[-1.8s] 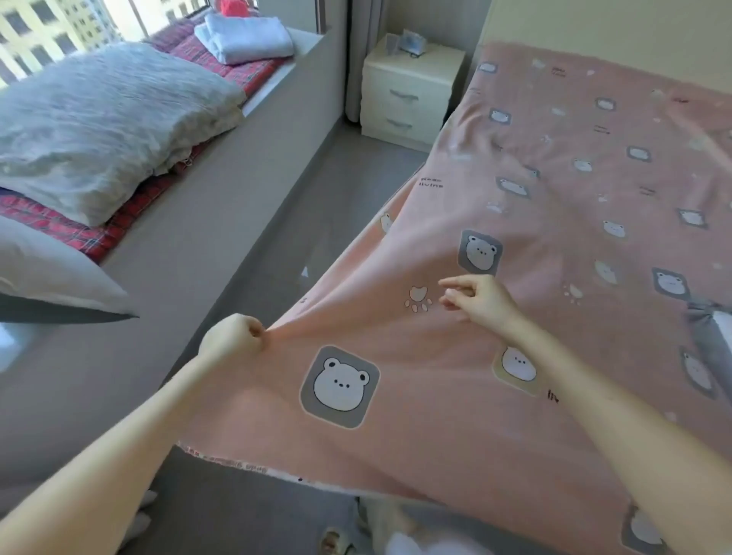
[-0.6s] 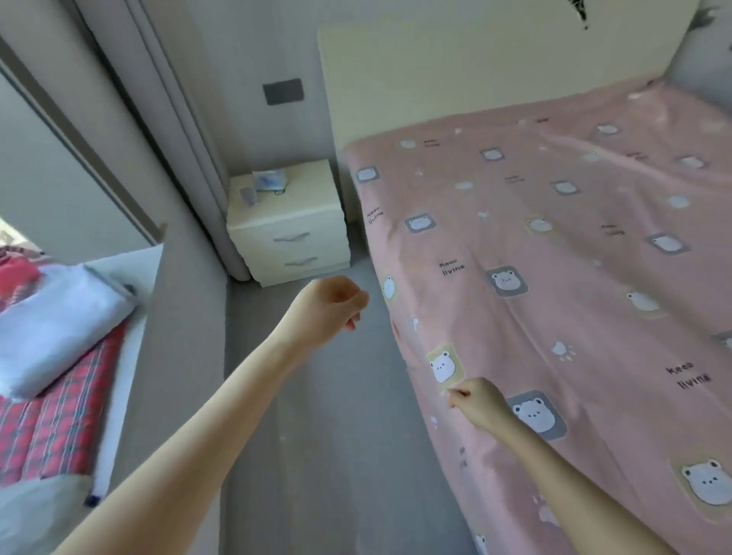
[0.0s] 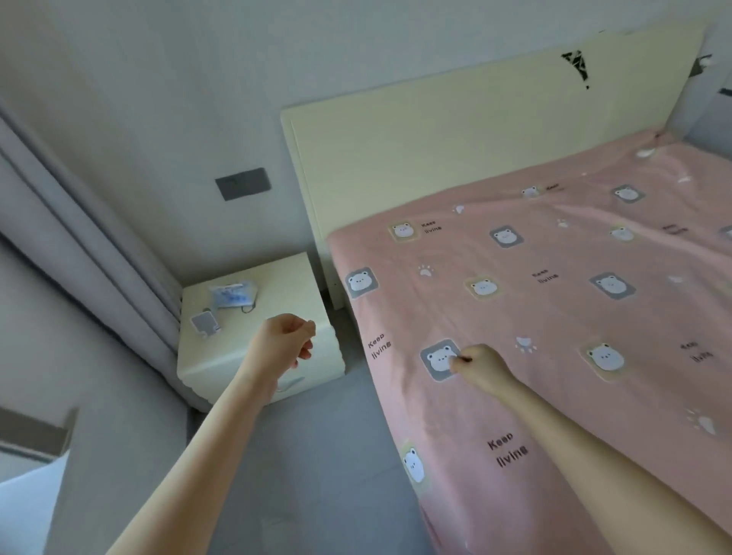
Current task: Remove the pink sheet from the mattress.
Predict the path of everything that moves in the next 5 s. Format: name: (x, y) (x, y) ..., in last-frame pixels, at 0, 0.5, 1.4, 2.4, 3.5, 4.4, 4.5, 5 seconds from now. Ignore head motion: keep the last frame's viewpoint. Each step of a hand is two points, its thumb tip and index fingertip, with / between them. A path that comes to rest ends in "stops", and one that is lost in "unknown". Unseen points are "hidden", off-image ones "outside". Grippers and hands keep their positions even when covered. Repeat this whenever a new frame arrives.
pink bear-print sheet: (583, 338) (583, 338) (443, 270) (441, 264) (437, 238) (616, 351) stops
left hand: (311, 323)/(316, 335) (289, 229)/(289, 234) (312, 244)/(313, 243) (319, 213)/(326, 217) (259, 163)/(259, 169) (507, 325)/(508, 330) (569, 385)/(567, 390) outside
right hand: (453, 361)/(466, 378) (355, 254)/(358, 252) (330, 232)/(331, 240) (333, 214)/(335, 218) (326, 171)/(325, 168) (485, 424)/(475, 425) (526, 511)/(515, 510) outside

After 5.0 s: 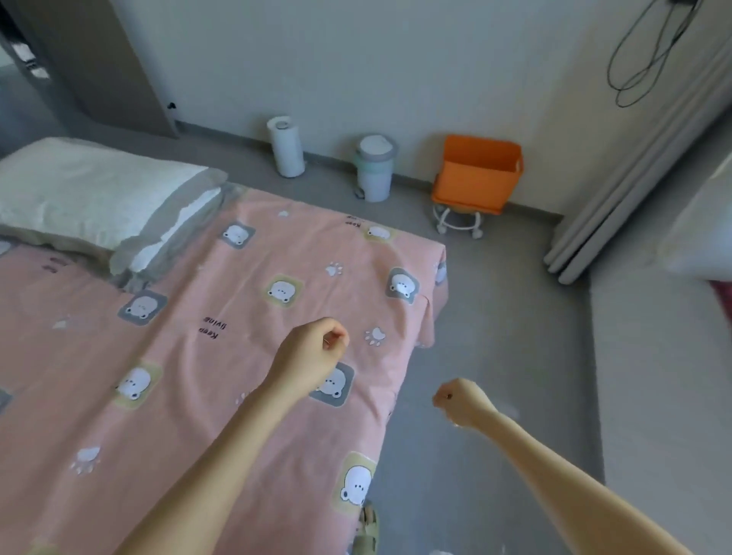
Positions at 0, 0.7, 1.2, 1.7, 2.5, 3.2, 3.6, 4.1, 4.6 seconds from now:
pink bear-print sheet: (194, 366) (194, 366) (288, 301) (288, 316) (284, 315) (298, 304) (316, 253) (308, 231) (294, 250)
left hand: (341, 338)/(347, 344) (437, 234)/(440, 233) (429, 237)/(429, 237) (441, 240)/(443, 243) (356, 230)/(361, 226) (371, 226)/(368, 229) (465, 145)/(460, 138) (438, 111)/(436, 114) (405, 146)/(413, 147)
right hand: (438, 399)/(440, 412) (495, 270)/(493, 273) (449, 254)/(451, 249) (452, 249)/(451, 253) (431, 250)/(434, 248) (451, 205)/(444, 197) (465, 117)/(456, 117) (442, 77)/(443, 86) (425, 38)/(425, 48)

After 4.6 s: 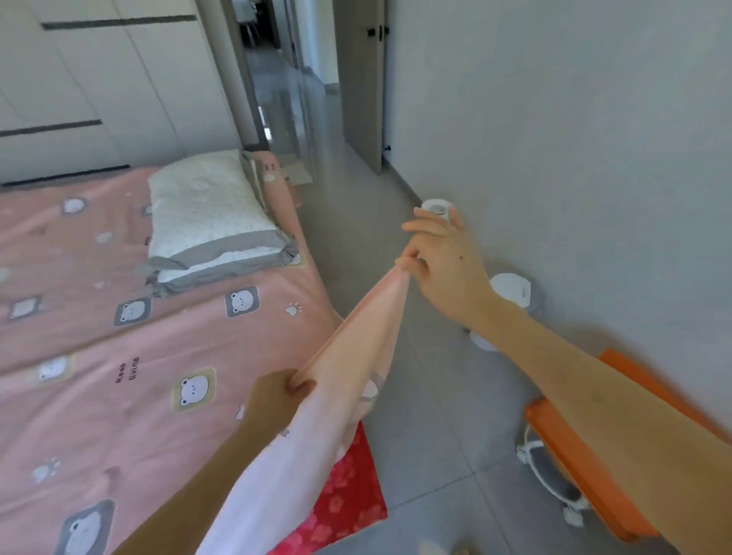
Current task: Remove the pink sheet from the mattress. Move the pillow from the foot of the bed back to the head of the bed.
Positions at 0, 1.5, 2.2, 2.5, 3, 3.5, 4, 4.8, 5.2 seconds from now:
pink bear-print sheet: (160, 378) (228, 266) (219, 190) (177, 173) (105, 312) stops
floral pillow with gray ruffle: (212, 208) (212, 208) (212, 208) (212, 208) (212, 208) (212, 208) (217, 204) (192, 82) (194, 63)
left hand: (309, 381)/(296, 399) (213, 129)/(211, 135) (236, 58)/(239, 62) (247, 101)/(246, 108) (224, 157)/(224, 162) (186, 181)/(163, 191) (182, 177)/(164, 191) (160, 34)/(142, 36) outside
right hand: (400, 264)/(411, 276) (385, 144)/(388, 150) (332, 103)/(335, 106) (312, 114)/(313, 117) (259, 137)/(258, 140) (223, 158)/(231, 153) (219, 168)/(226, 158) (203, 46)/(202, 26) (183, 14)/outside

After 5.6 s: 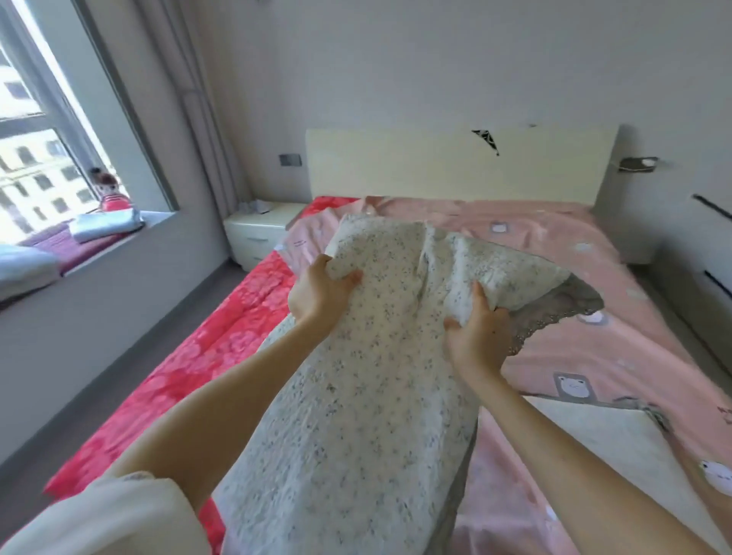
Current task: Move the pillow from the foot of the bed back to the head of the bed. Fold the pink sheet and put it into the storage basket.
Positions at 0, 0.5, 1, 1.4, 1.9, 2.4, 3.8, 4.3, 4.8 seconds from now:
floral pillow with gray ruffle: (383, 383) (167, 376) (314, 362) stops
floral pillow with gray ruffle: (623, 463) (623, 463) (623, 463) (623, 463) (623, 463) (626, 493) (513, 324) (216, 391) (191, 392)
left hand: (360, 262)/(336, 257) (151, 296)/(138, 299) (231, 304)/(235, 301) (450, 373)/(453, 373) (575, 436)/(562, 414) (579, 436)/(558, 401) (489, 231)/(473, 210) (185, 312)/(176, 299) (238, 338)/(237, 329)
right hand: (450, 313)/(480, 278) (236, 329)/(252, 302) (323, 332)/(317, 327) (547, 458)/(538, 453) (636, 537)/outside (609, 525)/outside (596, 302)/(678, 291) (274, 343)/(313, 325) (321, 402)/(324, 389)

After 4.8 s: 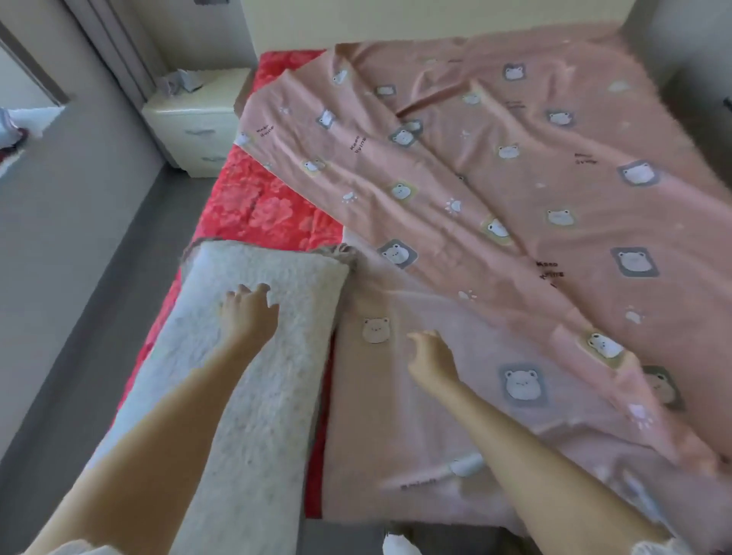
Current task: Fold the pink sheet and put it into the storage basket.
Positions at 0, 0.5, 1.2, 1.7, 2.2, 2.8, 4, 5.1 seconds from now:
pink bear-print sheet: (503, 252) (503, 252) (576, 352) (607, 355) (731, 408) (714, 387) outside outside
left hand: (275, 303)/(264, 288) (635, 403)/(633, 391) (671, 428)/(693, 420) outside outside outside outside outside
right hand: (415, 361)/(408, 341) outside outside outside outside outside outside outside

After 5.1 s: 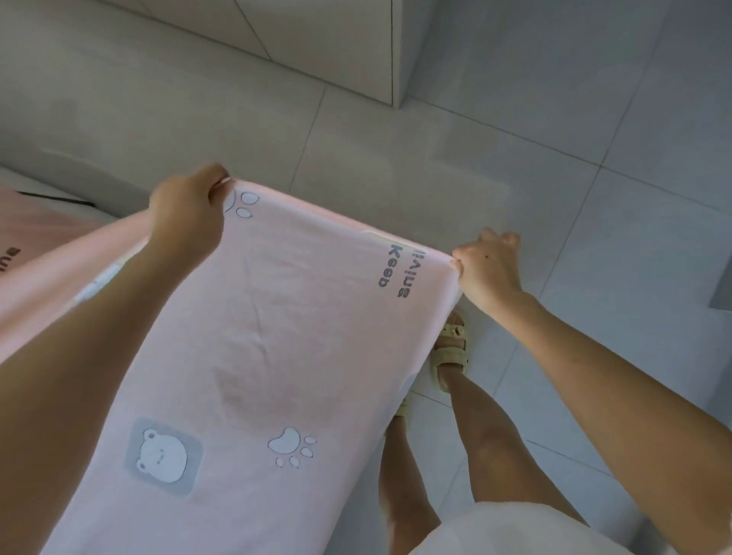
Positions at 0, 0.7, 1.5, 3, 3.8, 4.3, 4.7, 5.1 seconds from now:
pink bear-print sheet: (229, 366) outside outside outside outside outside outside outside
left hand: (218, 178)/(217, 190) (2, 432)/(0, 441) outside outside outside outside outside outside
right hand: (474, 270)/(468, 279) (148, 278)/(150, 269) (14, 198)/(27, 209) outside outside outside outside outside

